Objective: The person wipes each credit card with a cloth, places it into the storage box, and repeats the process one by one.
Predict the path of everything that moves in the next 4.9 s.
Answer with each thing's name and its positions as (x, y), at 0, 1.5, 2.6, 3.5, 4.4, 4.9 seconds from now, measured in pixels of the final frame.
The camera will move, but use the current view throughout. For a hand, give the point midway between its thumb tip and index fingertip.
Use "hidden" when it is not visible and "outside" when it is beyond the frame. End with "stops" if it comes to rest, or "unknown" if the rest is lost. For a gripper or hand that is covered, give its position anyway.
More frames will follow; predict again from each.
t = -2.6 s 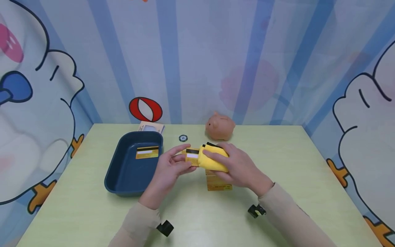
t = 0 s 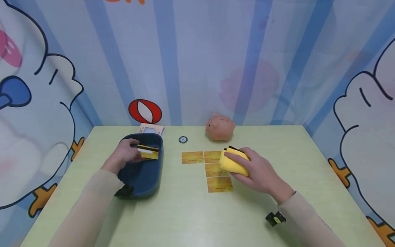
yellow cloth with black trim: (235, 161) (235, 161) (235, 163) (232, 163) (230, 163) (223, 159)
left hand: (144, 146) (159, 135) (192, 152) (188, 156) (188, 159) (191, 154)
right hand: (225, 161) (226, 161) (225, 162) (223, 164) (221, 163) (215, 159)

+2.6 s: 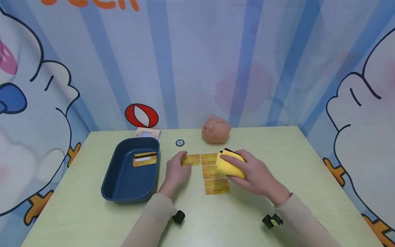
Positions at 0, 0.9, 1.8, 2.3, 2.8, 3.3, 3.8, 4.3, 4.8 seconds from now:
yellow cloth with black trim: (231, 164) (228, 165) (227, 164) (219, 161) (206, 160) (205, 161) (210, 159) (219, 158) (225, 157)
left hand: (189, 154) (185, 159) (185, 161) (187, 157) (200, 159) (201, 158) (197, 154) (191, 152) (189, 154)
right hand: (222, 164) (219, 165) (217, 165) (211, 161) (199, 163) (197, 164) (202, 160) (211, 160) (216, 159)

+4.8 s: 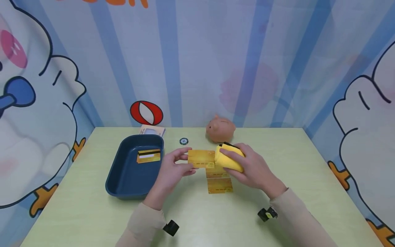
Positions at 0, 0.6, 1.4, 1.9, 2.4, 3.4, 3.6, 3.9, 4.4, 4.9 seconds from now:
yellow cloth with black trim: (230, 157) (230, 158) (228, 157) (215, 157) (207, 160) (210, 159) (213, 159) (219, 160) (224, 159) (231, 160)
gold credit card: (201, 159) (202, 161) (202, 154) (200, 157) (198, 158) (195, 158) (197, 159) (197, 159) (183, 154) (154, 151)
left hand: (193, 153) (193, 156) (196, 157) (197, 155) (199, 156) (196, 153) (194, 152) (190, 152) (175, 148) (149, 144)
right hand: (220, 158) (221, 158) (219, 157) (206, 158) (199, 162) (203, 162) (206, 161) (210, 161) (215, 159) (221, 160)

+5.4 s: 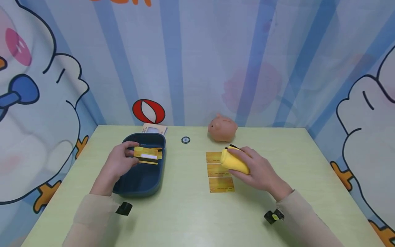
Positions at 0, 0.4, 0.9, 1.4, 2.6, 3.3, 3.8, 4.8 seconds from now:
gold credit card: (146, 156) (147, 165) (148, 168) stops
left hand: (143, 149) (143, 157) (147, 159) (145, 159) (205, 171) (214, 178) (212, 180) (210, 183)

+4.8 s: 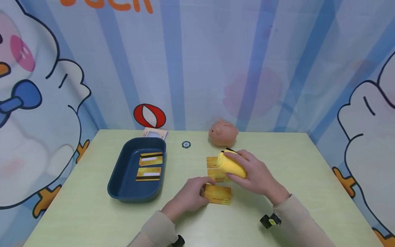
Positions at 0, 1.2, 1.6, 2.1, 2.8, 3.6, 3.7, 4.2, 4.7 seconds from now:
yellow cloth with black trim: (232, 164) (217, 170) (214, 168) (213, 166) (221, 165) (236, 160) (238, 159) (236, 161) (235, 162)
gold credit card: (218, 195) hidden hidden hidden (205, 164) (206, 163) (207, 163) (206, 168) (205, 169)
left hand: (211, 188) (208, 165) (206, 161) (203, 159) (202, 157) (196, 157) (196, 158) (197, 162) (197, 162)
right hand: (223, 162) (207, 169) (204, 169) (204, 165) (212, 164) (225, 160) stops

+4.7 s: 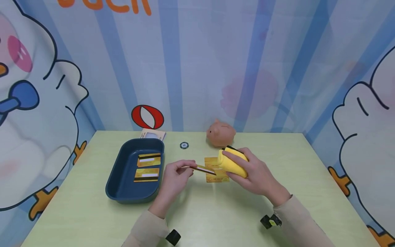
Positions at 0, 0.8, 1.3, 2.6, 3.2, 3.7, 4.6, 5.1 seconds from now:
yellow cloth with black trim: (233, 162) (231, 162) (224, 162) (207, 163) (215, 162) (220, 162) (232, 166) (233, 167)
gold credit card: (203, 169) (205, 162) (205, 164) hidden (199, 163) (199, 161) (172, 153) (146, 159)
left hand: (195, 162) (198, 163) (197, 159) (198, 157) (194, 156) (190, 155) (164, 149) (141, 153)
right hand: (223, 161) (221, 161) (214, 162) (199, 164) (206, 163) (210, 162) (221, 164) (223, 165)

